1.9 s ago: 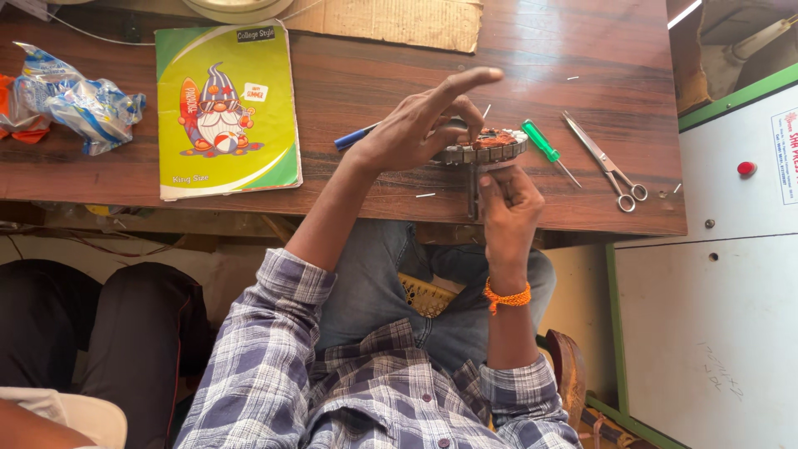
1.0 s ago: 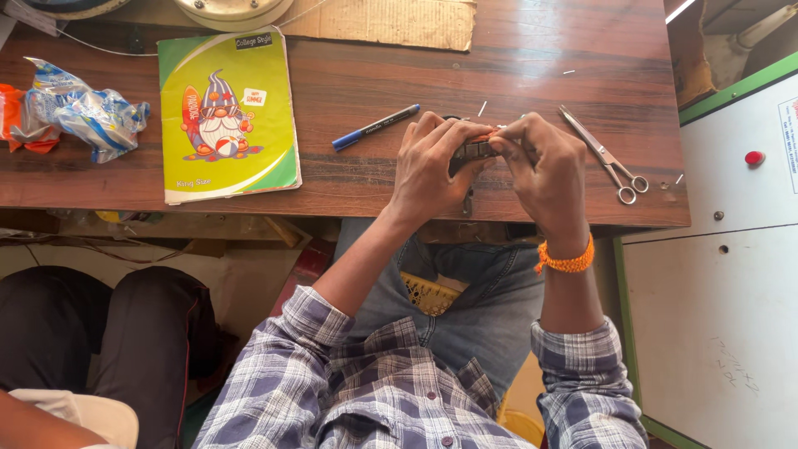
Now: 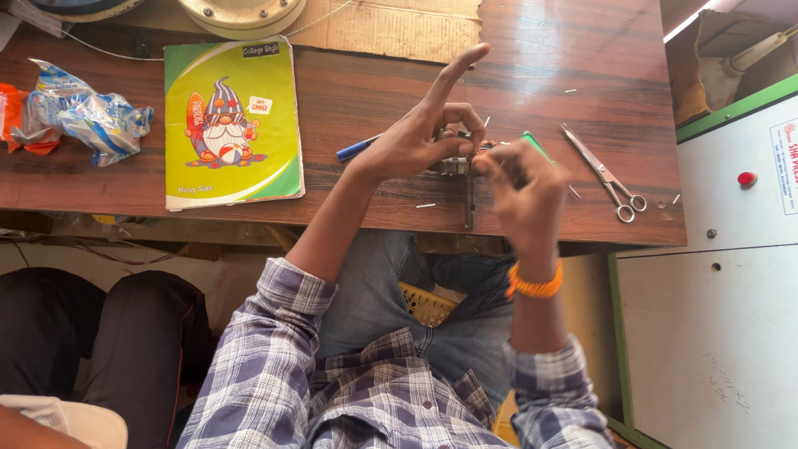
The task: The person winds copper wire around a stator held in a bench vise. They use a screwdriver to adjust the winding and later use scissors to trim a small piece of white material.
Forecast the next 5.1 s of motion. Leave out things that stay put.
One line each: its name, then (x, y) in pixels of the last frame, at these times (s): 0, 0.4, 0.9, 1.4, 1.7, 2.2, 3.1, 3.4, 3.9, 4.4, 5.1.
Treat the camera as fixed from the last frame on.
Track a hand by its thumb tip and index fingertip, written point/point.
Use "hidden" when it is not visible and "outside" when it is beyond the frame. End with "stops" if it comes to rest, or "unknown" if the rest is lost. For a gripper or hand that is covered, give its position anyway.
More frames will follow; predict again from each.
copper-wound stator on a shaft: (466, 162) (480, 161) (490, 161) (481, 166) (486, 162) (475, 158) (491, 163) (483, 169) (487, 167) (477, 168) (478, 166)
left hand: (484, 155)/(480, 43) (474, 163)/(492, 98) (491, 181)/(496, 143) (495, 179)/(490, 148) (494, 149)/(473, 81) (471, 153)/(480, 54) (494, 180)/(498, 145) (496, 184)/(501, 151) (494, 180)/(491, 147) (498, 157)/(474, 54) (467, 163)/(488, 93)
right hand: (479, 157)/(492, 161) (476, 189)/(478, 195) (527, 173)/(528, 173) (497, 140)/(505, 143) (493, 127)/(500, 124) (471, 174)/(483, 181) (522, 174)/(530, 172) (499, 154)/(512, 156) (504, 143)/(517, 144) (492, 121)/(510, 123) (475, 193)/(479, 201)

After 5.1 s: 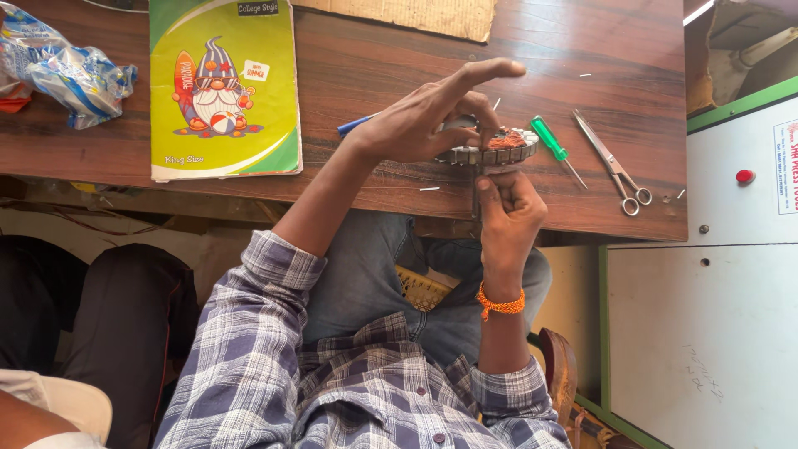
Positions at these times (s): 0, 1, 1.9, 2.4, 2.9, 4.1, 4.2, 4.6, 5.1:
copper-wound stator on a shaft: (489, 151) (499, 158) (485, 158) (489, 153) (505, 154) (494, 148) (492, 152) (494, 151) (506, 155)
left hand: (476, 147)/(508, 72) (513, 175)/(516, 140) (507, 154)/(515, 24) (486, 150)/(515, 67) (507, 167)/(508, 130) (485, 143)/(508, 35) (482, 141)/(505, 37) (487, 165)/(531, 116) (511, 175)/(511, 138)
right hand: (480, 179)/(484, 188) (518, 141)/(528, 143) (513, 125)/(531, 132) (486, 180)/(488, 189) (530, 174)/(537, 175) (485, 168)/(493, 174) (482, 173)/(489, 187) (487, 187)/(490, 196) (538, 165)/(548, 169)

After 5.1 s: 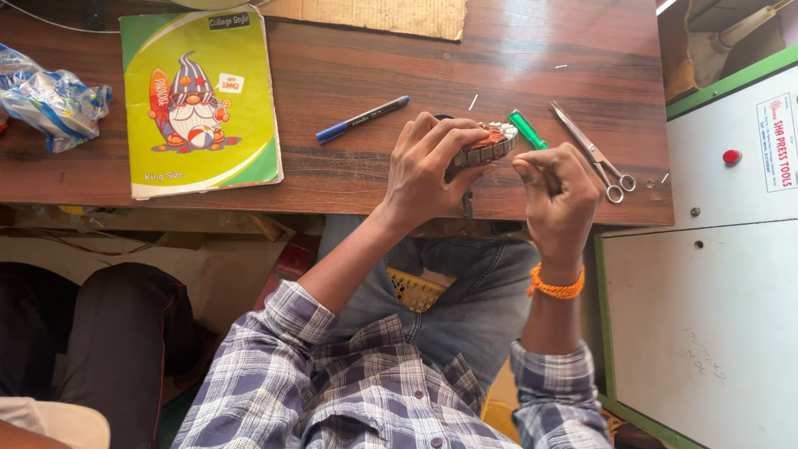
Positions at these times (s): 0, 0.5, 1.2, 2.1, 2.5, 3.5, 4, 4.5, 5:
copper-wound stator on a shaft: (481, 150) (473, 152) (468, 147) (485, 146) (460, 134) stops
left hand: (491, 169)/(486, 132) (491, 156)/(479, 122) (471, 137)/(468, 23) (471, 159)/(478, 86) (445, 157)/(476, 88) (446, 380)/(453, 358) unknown
right hand: (517, 157)/(527, 161) (489, 123)/(503, 122) (483, 159)/(495, 164) (521, 187)/(516, 194) (522, 242)/(517, 251) (471, 230)/(468, 229) (463, 230)/(459, 230) (459, 231)/(458, 230) (577, 192)/(574, 189)

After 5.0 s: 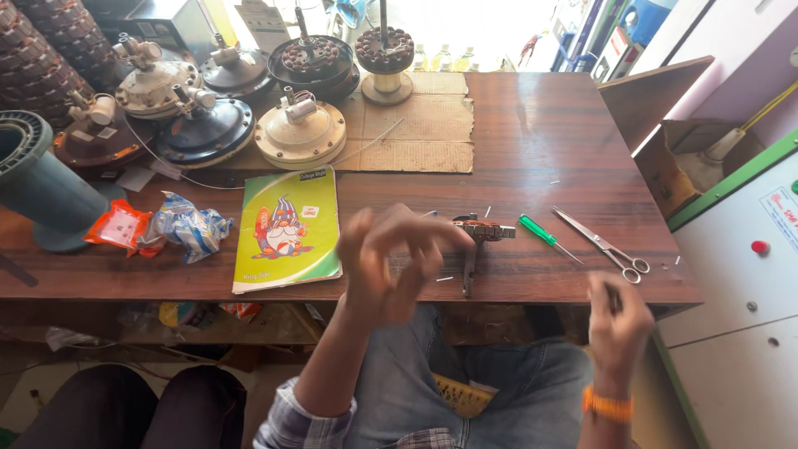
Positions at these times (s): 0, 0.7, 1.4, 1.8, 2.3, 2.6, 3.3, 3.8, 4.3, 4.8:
green-handled screwdriver: (549, 238) (577, 269) (538, 252) (509, 252) (515, 262) (529, 255) (561, 249) (541, 270) (580, 239) (558, 243)
left hand: (423, 259)/(394, 212) (477, 255)/(474, 202) (479, 253)/(482, 223) (479, 249)/(480, 217) (481, 249)/(482, 217) (482, 249)/(485, 217) (485, 257)/(487, 216) (487, 250)/(497, 219) (478, 254)/(494, 227) (488, 259)/(494, 219)
right hand: (596, 278)/(594, 277) (558, 270)/(568, 257) (512, 248)/(534, 239) (491, 244)/(501, 236) (500, 244)/(507, 242) (508, 245)/(518, 242) (552, 239)/(553, 237) (527, 253)/(531, 253) (564, 230)/(564, 232) (532, 237)/(542, 232)

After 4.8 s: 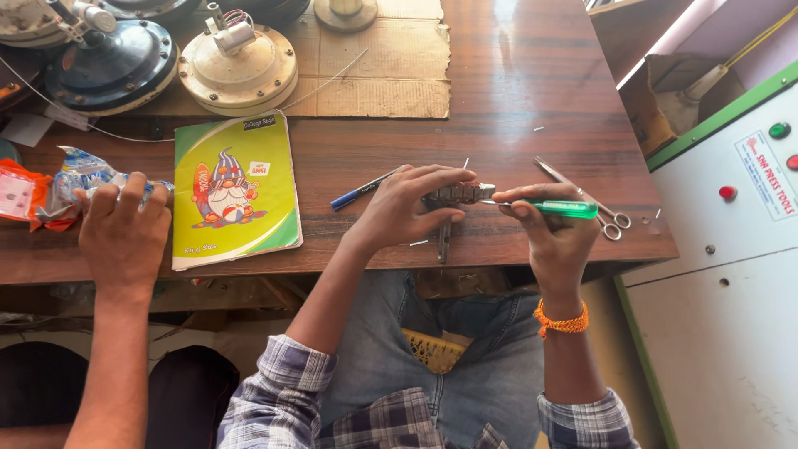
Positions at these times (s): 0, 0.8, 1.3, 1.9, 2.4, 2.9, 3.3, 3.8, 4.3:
green-handled screwdriver: (545, 207) (530, 211) (531, 221) (517, 238) (560, 203) (496, 205) stops
left hand: (465, 220)/(473, 175) (469, 211)/(481, 179) (469, 207)/(478, 177) (469, 203)/(476, 175) (469, 201)/(474, 172) (443, 261)/(444, 246) (474, 379)/(483, 375) (511, 441)/(521, 435) (343, 258)/(349, 247)
right hand: (516, 198)/(526, 192) (508, 212)/(511, 198) (515, 218)/(524, 205) (496, 217)/(504, 212) (535, 199)/(538, 204) (577, 203)/(572, 209) (603, 407)/(597, 411) outside (552, 399)/(549, 402)

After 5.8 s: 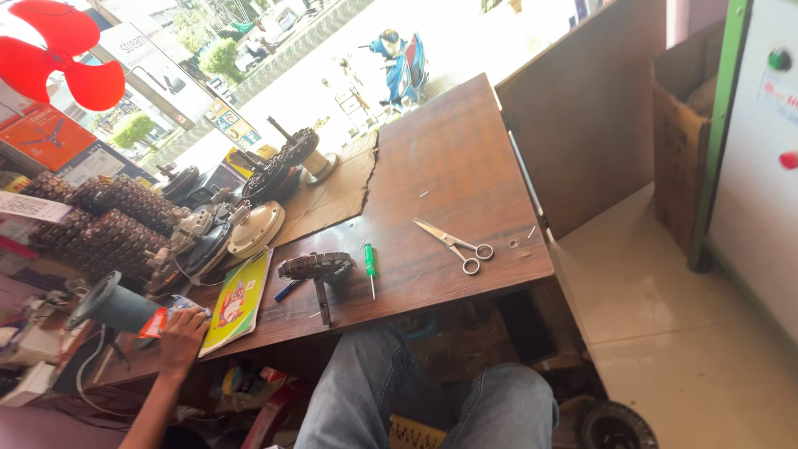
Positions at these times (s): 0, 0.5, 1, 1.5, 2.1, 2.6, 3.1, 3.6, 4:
steel scissors: (454, 244) (454, 244) (454, 244) (454, 244) (454, 244) (459, 256) (518, 304) (466, 445) outside
small piece of white paper: hidden hidden hidden hidden (401, 417) (402, 413) (403, 409) (408, 383) (406, 389)
left hand: (216, 312)/(221, 300) (192, 308)/(196, 299) (193, 308)/(189, 298) (360, 395)/(372, 383) (399, 416)/(414, 427) (395, 357)/(408, 362) (405, 394)/(412, 387) (401, 376)/(410, 376) (405, 374)/(415, 382)
right hand: (524, 420)/(531, 424) (574, 428)/(581, 431) outside outside (390, 358)/(391, 358) (398, 260)/(391, 240) (441, 332)/(471, 276) outside/(400, 435) outside

